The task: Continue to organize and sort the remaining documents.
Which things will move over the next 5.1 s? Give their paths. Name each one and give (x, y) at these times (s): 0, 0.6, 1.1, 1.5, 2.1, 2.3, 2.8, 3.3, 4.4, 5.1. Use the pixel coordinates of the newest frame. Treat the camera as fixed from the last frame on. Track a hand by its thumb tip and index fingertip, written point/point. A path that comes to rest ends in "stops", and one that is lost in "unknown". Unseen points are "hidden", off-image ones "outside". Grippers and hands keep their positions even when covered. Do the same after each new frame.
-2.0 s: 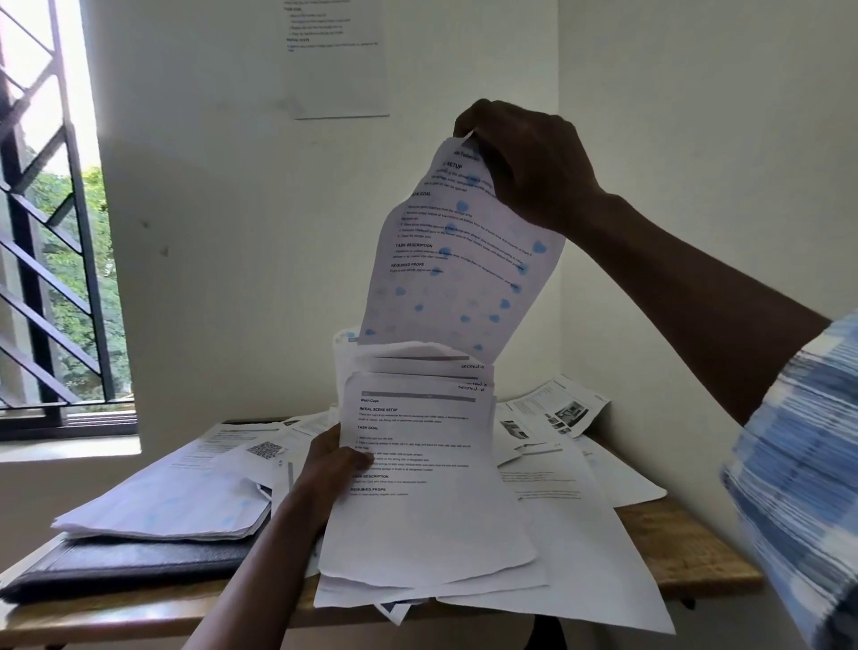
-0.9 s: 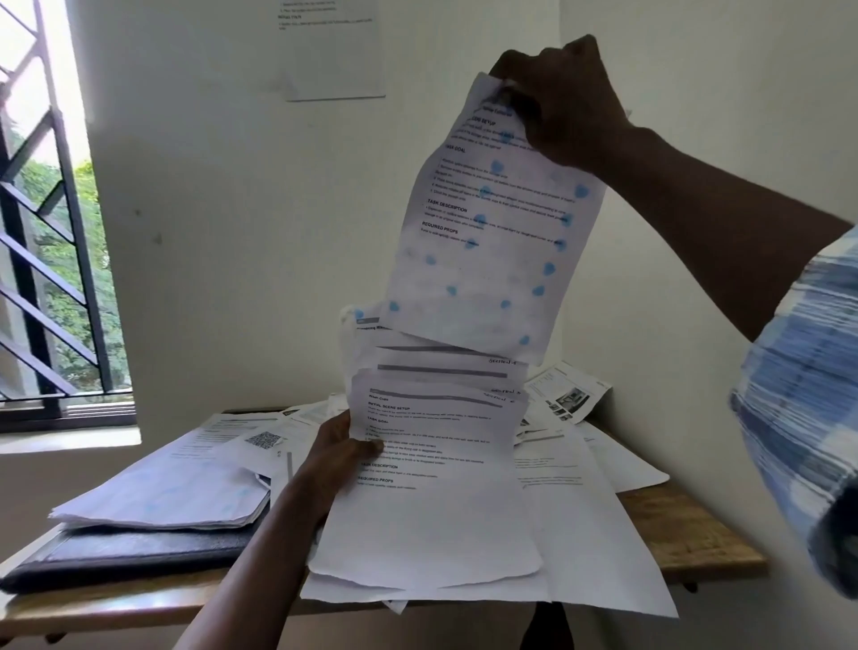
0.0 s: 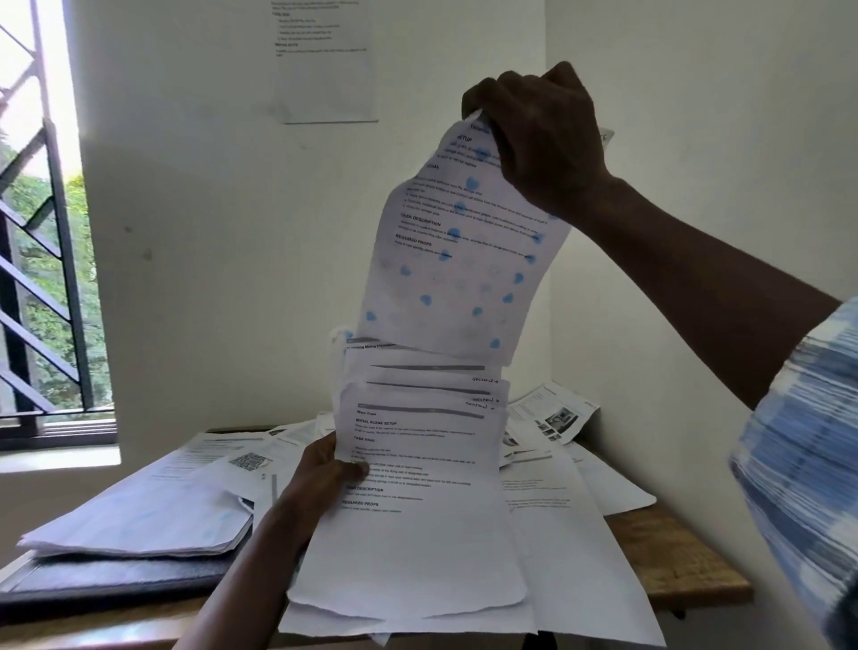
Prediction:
printed sheet with blue hearts: (463, 248) (596, 404) (596, 445) (596, 445) (596, 445) (596, 445) (577, 454) (535, 341) (411, 496) (384, 507)
stack of printed documents: (413, 489) (407, 478) (409, 478) (408, 471) (409, 496) (412, 515) (424, 501) (403, 497) (390, 538) (388, 556)
left hand: (368, 476)/(377, 444) (362, 472)/(366, 438) (363, 472)/(366, 438) (358, 475)/(364, 440) (404, 428)/(361, 412) (426, 423)/(410, 449) (403, 453)/(394, 459) (389, 451)/(386, 450) (408, 453)/(398, 454) (392, 434)/(393, 456)
right hand: (485, 106)/(481, 111) (590, 327)/(578, 316) (458, 408)/(471, 378) (467, 406)/(478, 372) (454, 436)/(442, 428) (408, 470)/(402, 463) (620, 453)/(659, 417) (598, 298)/(592, 298) (435, 444)/(430, 454) (408, 457)/(407, 467)

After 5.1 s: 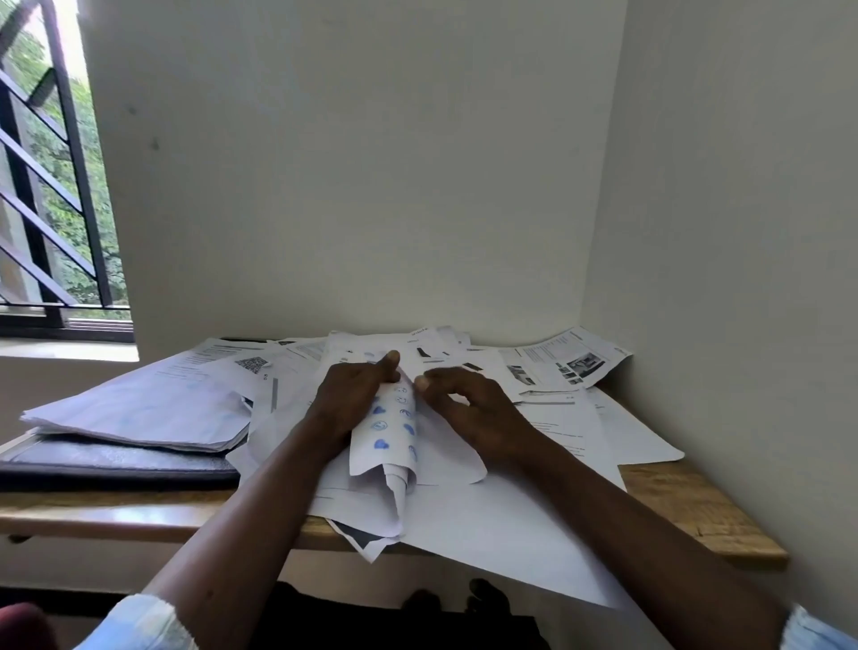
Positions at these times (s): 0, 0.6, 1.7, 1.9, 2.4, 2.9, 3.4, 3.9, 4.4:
printed sheet with blue hearts: (389, 429) (370, 445) (372, 447) (374, 444) hidden hidden hidden hidden hidden
stack of printed documents: (389, 476) (397, 437) (405, 398) (398, 405) (400, 420) (404, 434) (407, 312) (430, 302) (428, 264)
left hand: (403, 356)/(402, 380) (381, 384)/(371, 353) (368, 359)/(384, 344) (372, 352)/(386, 350) (386, 383)/(383, 375) (406, 363)/(388, 334) (367, 302)/(312, 274) (383, 310)/(371, 290) (391, 283)/(379, 260)
right hand: (418, 380)/(416, 392) (438, 400)/(470, 414) (490, 384)/(484, 376) (454, 372)/(455, 377) (469, 361)/(472, 380) (409, 368)/(425, 378) (471, 329)/(470, 322) (486, 302)/(487, 292) (492, 258)/(492, 251)

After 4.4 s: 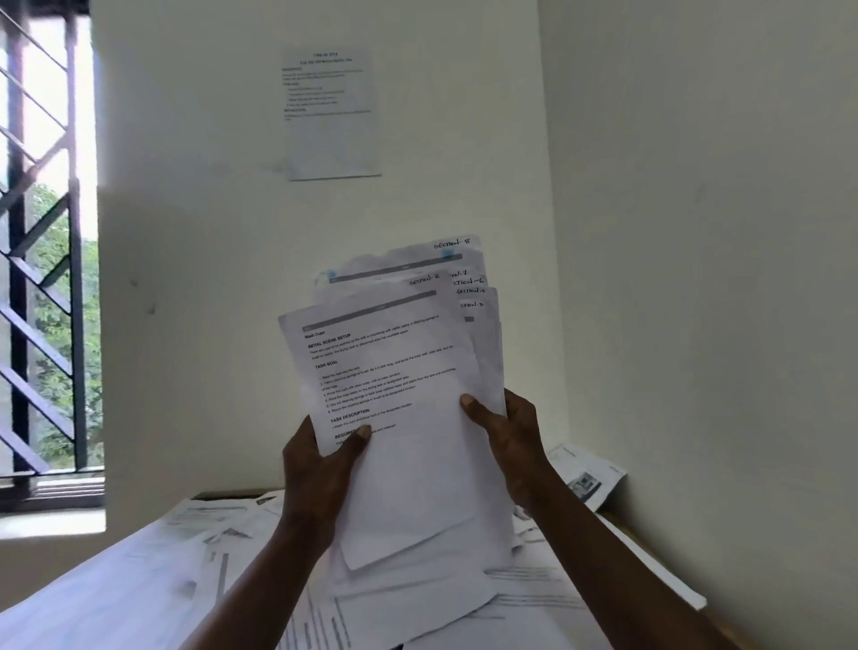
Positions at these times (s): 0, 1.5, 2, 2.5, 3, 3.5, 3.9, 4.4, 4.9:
stack of printed documents: (402, 409) hidden (417, 457) (411, 453) stops

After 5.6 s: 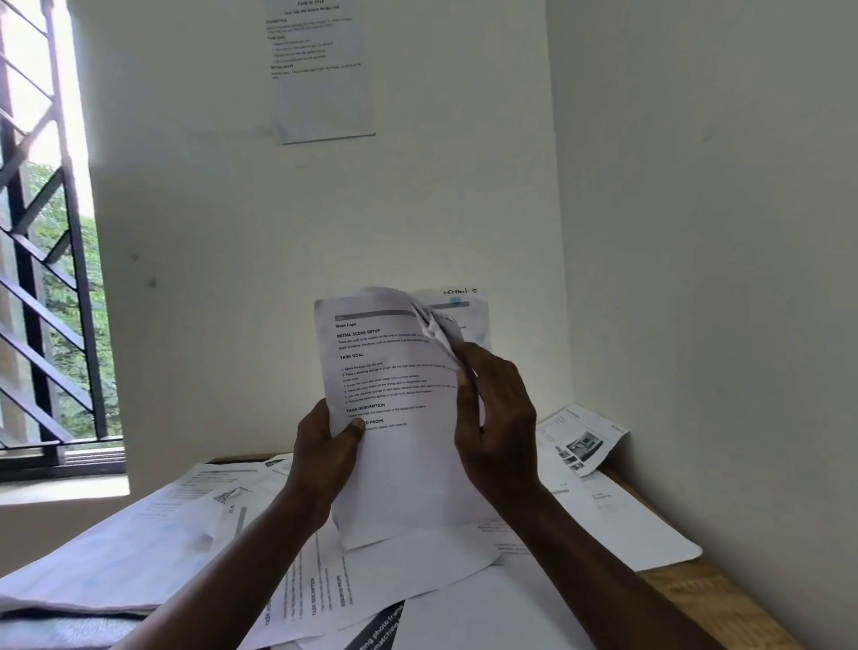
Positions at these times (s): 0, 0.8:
right hand: (466, 376)/(463, 344) (445, 367)/(463, 360)

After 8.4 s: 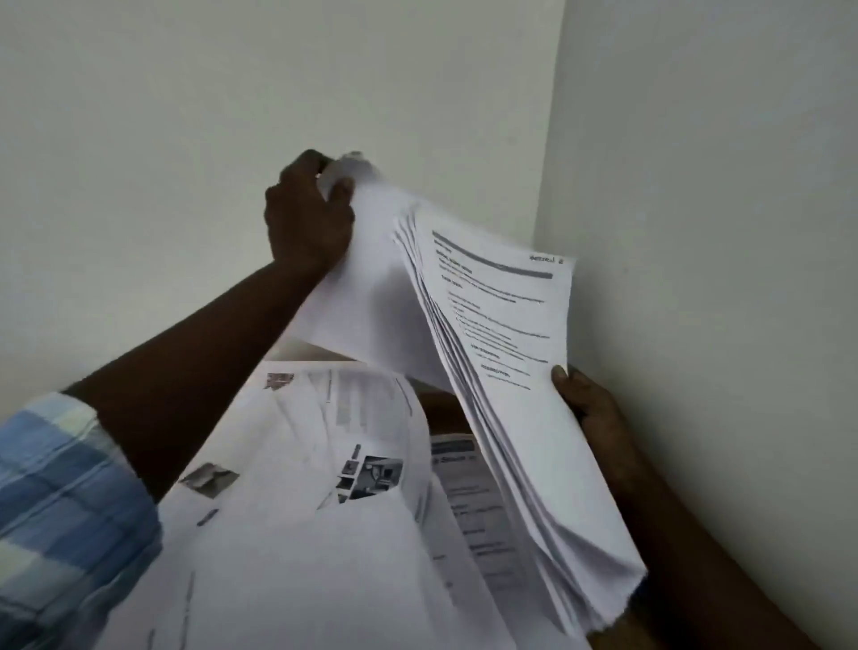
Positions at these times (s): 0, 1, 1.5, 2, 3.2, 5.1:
stack of printed documents: (516, 409) (493, 384) (485, 388) (487, 389) (487, 392) (544, 318)
printed sheet with gray header: hidden (274, 535) (232, 511) (202, 475) (202, 475) hidden
thin bundle of printed sheets: (369, 288) (296, 580) (296, 580) (293, 555) (301, 542) (490, 479)
left hand: (344, 180)/(333, 175) (347, 496)/(334, 428) (301, 425)/(294, 365) (384, 541)/(382, 501) (384, 512)/(391, 470) (391, 481)/(430, 458)
right hand: (554, 359)/(526, 359) (543, 406)/(534, 416) (543, 409)/(533, 413) (541, 408)/(533, 412) (542, 408)/(533, 408) (574, 360)/(548, 353)

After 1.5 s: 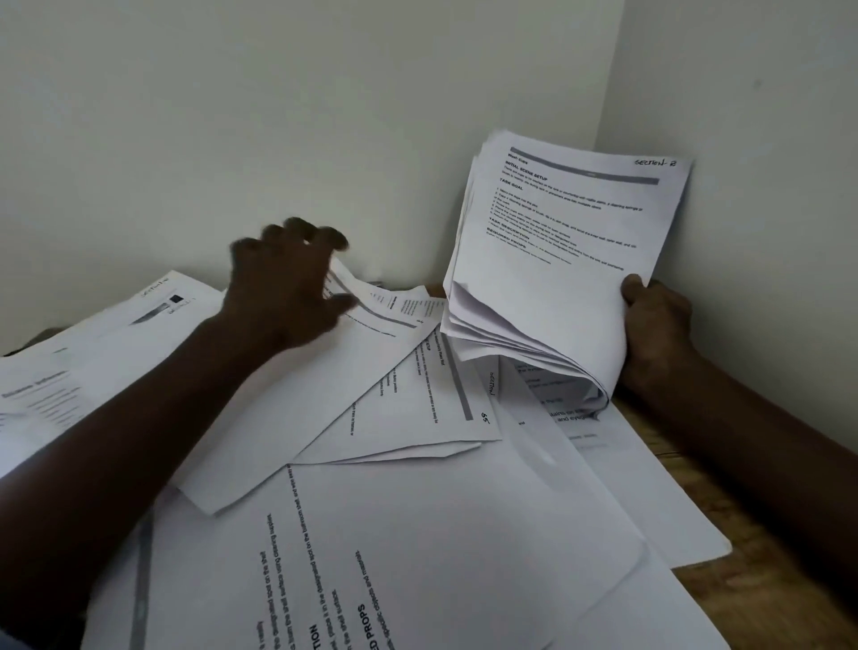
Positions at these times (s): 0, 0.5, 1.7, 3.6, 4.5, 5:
stack of printed documents: (552, 261) (554, 262) (554, 266) (632, 168) (517, 228) (609, 215)
printed task instruction sheet: (369, 550) (369, 550) (369, 550) (369, 550) (374, 563) (516, 460)
mostly blank white sheet: (643, 610) (643, 610) (643, 610) (643, 610) (643, 610) (589, 641)
printed sheet with gray header: (308, 389) (281, 346) (281, 346) hidden hidden hidden
thin bundle of printed sheets: (402, 415) (394, 415) (389, 410) (576, 346) (532, 435) hidden
left hand: (358, 310)/(343, 248) (465, 410)/(455, 376) (459, 386)/(458, 349) (460, 359)/(500, 334) outside/(579, 578) (514, 404)/(357, 523)
right hand: (620, 280)/(610, 284) (617, 279)/(609, 283) (618, 279)/(608, 279) (668, 216)/(632, 214) (582, 256)/(585, 265) (676, 245)/(669, 266)

